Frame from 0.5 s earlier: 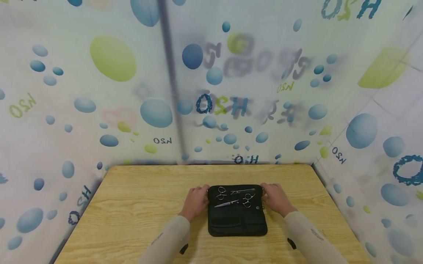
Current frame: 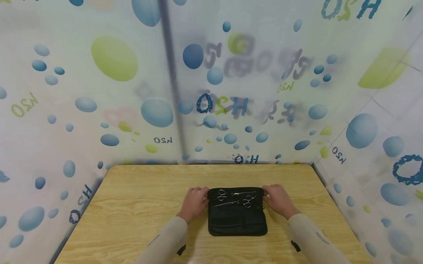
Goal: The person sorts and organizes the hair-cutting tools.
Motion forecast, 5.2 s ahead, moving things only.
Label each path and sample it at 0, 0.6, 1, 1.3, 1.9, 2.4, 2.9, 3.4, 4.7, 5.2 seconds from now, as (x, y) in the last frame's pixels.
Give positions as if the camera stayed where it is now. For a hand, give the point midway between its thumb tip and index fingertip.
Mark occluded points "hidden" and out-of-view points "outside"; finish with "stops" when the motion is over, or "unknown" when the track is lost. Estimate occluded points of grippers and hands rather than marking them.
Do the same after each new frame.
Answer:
black zippered scissor case: (237, 212) (238, 216) (237, 220) (238, 220) (238, 222) (238, 222) (238, 221) (238, 221) (233, 216) (233, 217)
left hand: (205, 197) (206, 203) (208, 208) (208, 214) (211, 218) (232, 224) (235, 225) (235, 224) (229, 219) (230, 219)
right hand: (259, 195) (263, 206) (260, 206) (261, 210) (261, 212) (261, 211) (261, 210) (262, 211) stops

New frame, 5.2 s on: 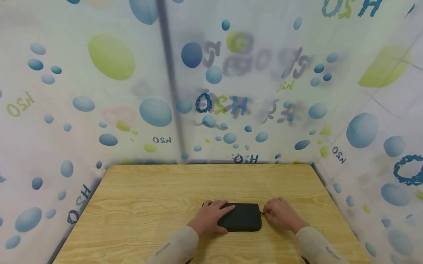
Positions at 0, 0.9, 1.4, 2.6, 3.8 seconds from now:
right hand: (261, 214) (262, 219) (262, 225) (241, 235) (239, 233)

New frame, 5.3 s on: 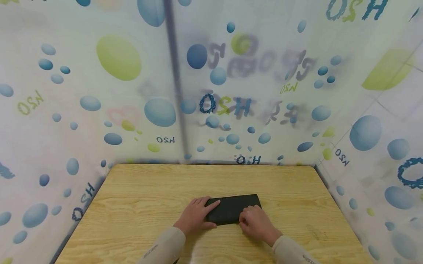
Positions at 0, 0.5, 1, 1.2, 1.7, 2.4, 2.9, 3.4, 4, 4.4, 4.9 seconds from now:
left hand: (215, 214) (215, 221) (222, 226) (222, 222) (221, 214) stops
right hand: (238, 224) (242, 217) (241, 205) (240, 203) (241, 204) (243, 207) (245, 215) (247, 222) (245, 234) (239, 239) (227, 243)

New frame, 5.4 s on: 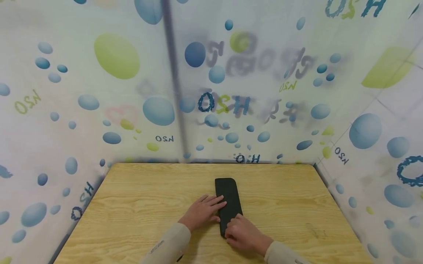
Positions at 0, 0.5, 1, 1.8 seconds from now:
left hand: (219, 212) (218, 209) (229, 208) (223, 206)
right hand: (224, 241) (227, 238) (247, 217) (260, 212)

